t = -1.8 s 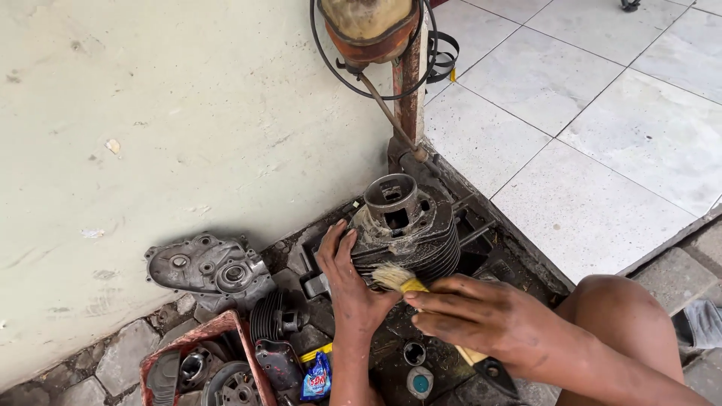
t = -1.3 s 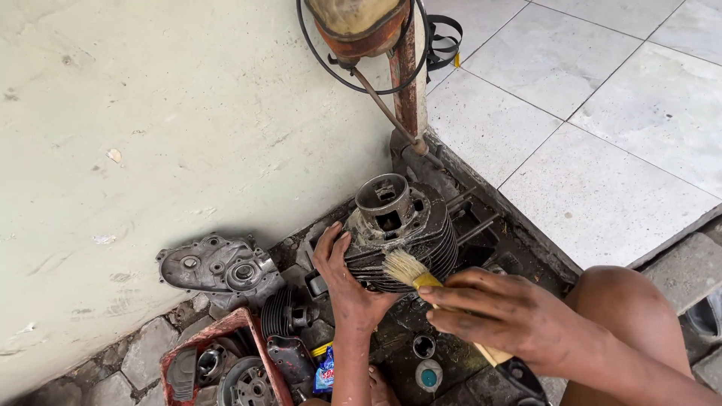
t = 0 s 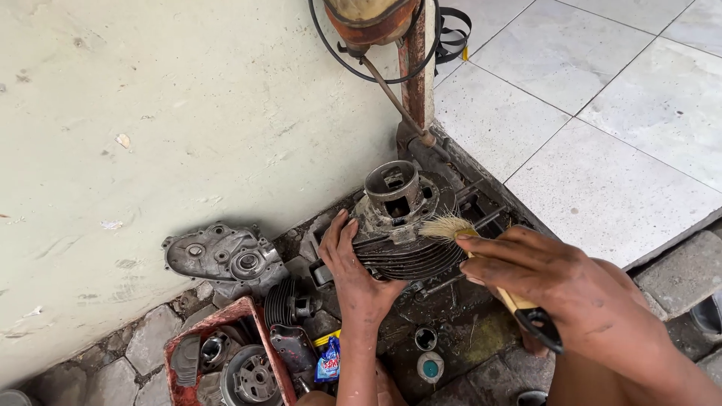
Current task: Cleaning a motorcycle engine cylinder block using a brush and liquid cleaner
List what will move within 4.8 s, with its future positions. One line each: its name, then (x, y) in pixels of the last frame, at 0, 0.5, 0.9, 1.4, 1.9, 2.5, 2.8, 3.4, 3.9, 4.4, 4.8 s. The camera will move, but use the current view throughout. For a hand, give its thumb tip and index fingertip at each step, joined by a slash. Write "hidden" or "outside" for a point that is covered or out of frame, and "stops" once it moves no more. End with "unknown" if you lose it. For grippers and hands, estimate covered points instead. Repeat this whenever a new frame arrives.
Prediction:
paintbrush with wooden handle and black tip: (492, 276) (515, 260) (537, 200) (573, 161) (520, 182) (538, 219) (453, 303) (420, 315) (432, 308) (537, 188) (542, 263)
large finned engine cylinder block: (404, 223) (406, 222) (409, 221) (408, 221) (409, 221) (410, 218) (407, 218) (412, 216) (415, 214) stops
left hand: (404, 268)/(356, 223) (413, 266)/(359, 222) (408, 267)/(360, 221) (413, 261)/(360, 219) (413, 260)/(359, 220) (408, 265)/(357, 220) (410, 253)/(354, 220) (378, 277)/(359, 218) (414, 258)/(362, 215) (424, 265)/(360, 215) (423, 270)/(362, 215)
right hand: (559, 307)/(463, 271) (502, 271)/(477, 249) (515, 201)/(505, 197) (565, 148)/(564, 158) (509, 173)/(505, 183) (520, 220)/(510, 213) (437, 308)/(436, 301) (401, 313)/(393, 300) (415, 301)/(404, 298) (517, 187)/(508, 182) (513, 255)/(504, 243)

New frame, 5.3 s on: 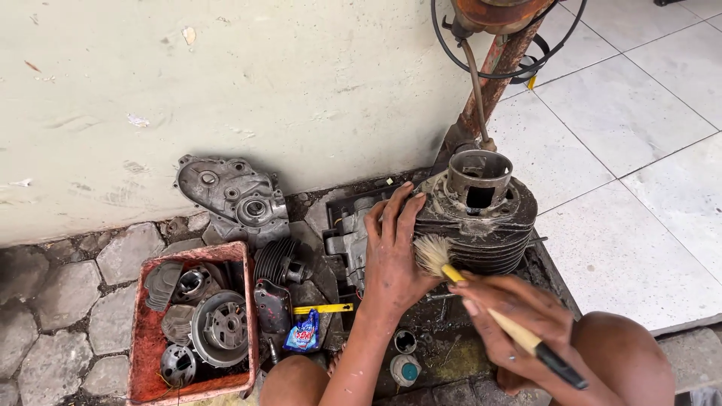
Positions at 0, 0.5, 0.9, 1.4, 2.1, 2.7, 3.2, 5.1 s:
paintbrush with wooden handle and black tip: (493, 309) (633, 248) (621, 261) (596, 292) (467, 312) (613, 291) (463, 349) (564, 291)
left hand: (451, 265)/(420, 197) (460, 261)/(424, 197) (465, 258)/(424, 197) (450, 259)/(422, 196) (426, 251)/(420, 198) (462, 250)/(421, 196) (450, 257)/(419, 198) (461, 260)/(427, 193)
right hand: (468, 306)/(466, 291) (615, 238)/(602, 233) (596, 255)/(583, 246) (567, 283)/(559, 272) (449, 298)/(439, 285) (557, 275)/(555, 277) (449, 338)/(442, 319) (579, 247)/(602, 296)

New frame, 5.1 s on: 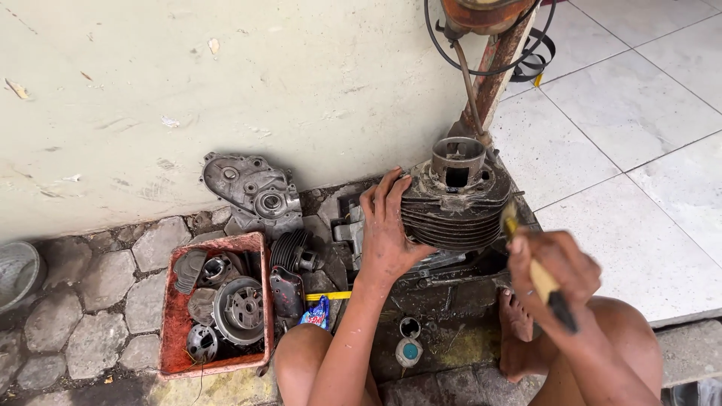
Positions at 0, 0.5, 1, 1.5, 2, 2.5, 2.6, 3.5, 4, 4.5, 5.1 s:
paintbrush with wooden handle and black tip: (535, 266) (565, 256) (475, 317) (571, 255) (597, 257) (592, 254) (614, 224) (517, 212) (534, 225) (537, 219) (516, 184)
left hand: (442, 240)/(410, 179) (437, 245)/(408, 181) (434, 248)/(408, 179) (439, 245)/(409, 182) (438, 247)/(408, 184) (448, 255)/(438, 195) (448, 255)/(437, 193) (463, 251)/(447, 191) (457, 258)/(443, 185) (470, 264)/(446, 181) (499, 208)/(453, 183)
right hand: (549, 227)/(566, 269) (549, 236)/(544, 249) (462, 300)/(465, 291) (558, 232)/(548, 239) (579, 231)/(575, 229) (578, 234)/(554, 235) (620, 203)/(586, 211) (505, 182)/(512, 192) (505, 206)/(502, 206) (512, 194)/(501, 198) (493, 167)/(471, 166)

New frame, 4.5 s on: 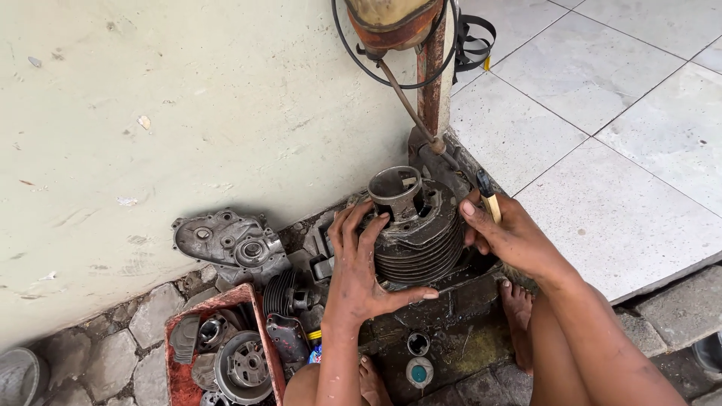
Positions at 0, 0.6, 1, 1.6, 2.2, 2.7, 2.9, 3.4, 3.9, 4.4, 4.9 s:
paintbrush with wooden handle and black tip: (496, 226) (462, 200) (467, 227) (475, 219) (479, 229) (585, 220) (495, 170) (446, 328) (453, 339) (453, 343) (515, 262)
left hand: (436, 293)/(390, 215) (446, 234)/(396, 217) (437, 255)/(390, 229) (403, 251)/(378, 218) (418, 253)/(387, 222) (395, 251)/(387, 218) (395, 249)/(387, 216) (368, 250)/(385, 217) (368, 251)/(384, 217) (376, 238)/(383, 220) (373, 234)/(386, 206)
right hand: (465, 208)/(459, 210) (435, 190)/(417, 190) (432, 240)/(425, 200) (430, 247)/(425, 180) (433, 258)/(434, 196) (610, 205)/(540, 175) (467, 162)/(460, 167) (415, 306)/(420, 299) (426, 313)/(433, 307) (424, 313)/(433, 311) (491, 241)/(496, 265)

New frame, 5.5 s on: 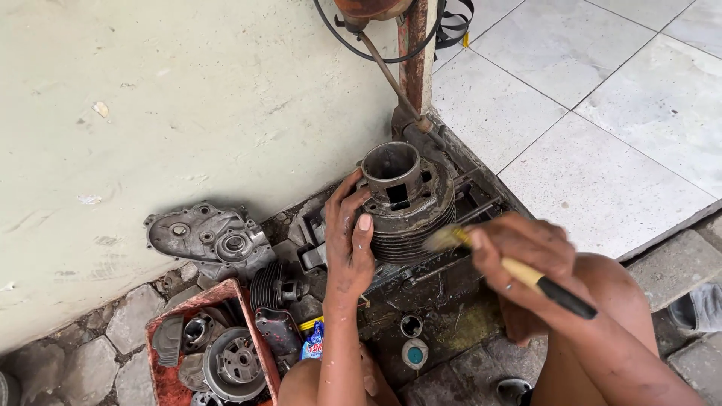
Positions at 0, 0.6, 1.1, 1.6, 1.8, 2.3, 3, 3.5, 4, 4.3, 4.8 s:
paintbrush with wooden handle and black tip: (505, 263) (530, 232) (490, 268) (501, 295) (536, 222) (526, 244) (504, 253) (494, 263) (481, 278) (512, 231) (579, 197)
right hand: (481, 240)/(478, 256) (497, 209)/(486, 228) (467, 254)/(461, 253) (464, 274)/(459, 278) (504, 201)/(499, 206) (496, 217)/(485, 227) (477, 228)/(471, 229) (472, 240)/(465, 238) (459, 257)/(454, 251) (486, 194)/(480, 199) (559, 167)/(541, 183)

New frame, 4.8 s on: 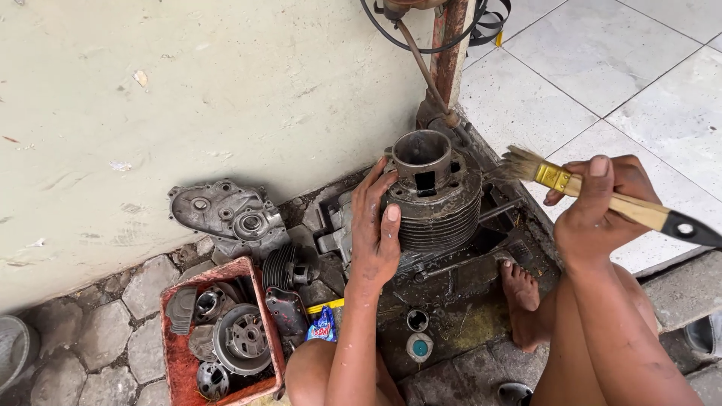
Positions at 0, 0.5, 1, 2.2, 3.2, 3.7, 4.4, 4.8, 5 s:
paintbrush with wooden handle and black tip: (609, 198) (509, 303) (510, 290) (533, 262) (539, 248) (503, 290) (488, 296) (502, 293) (530, 251)
right hand: (592, 167)/(570, 182) (483, 287)/(476, 281) (489, 267)/(484, 263) (508, 235)/(496, 231) (513, 217)/(513, 237) (475, 269)/(471, 268) (465, 273)/(461, 266) (467, 267)/(466, 256) (490, 236)/(483, 223)

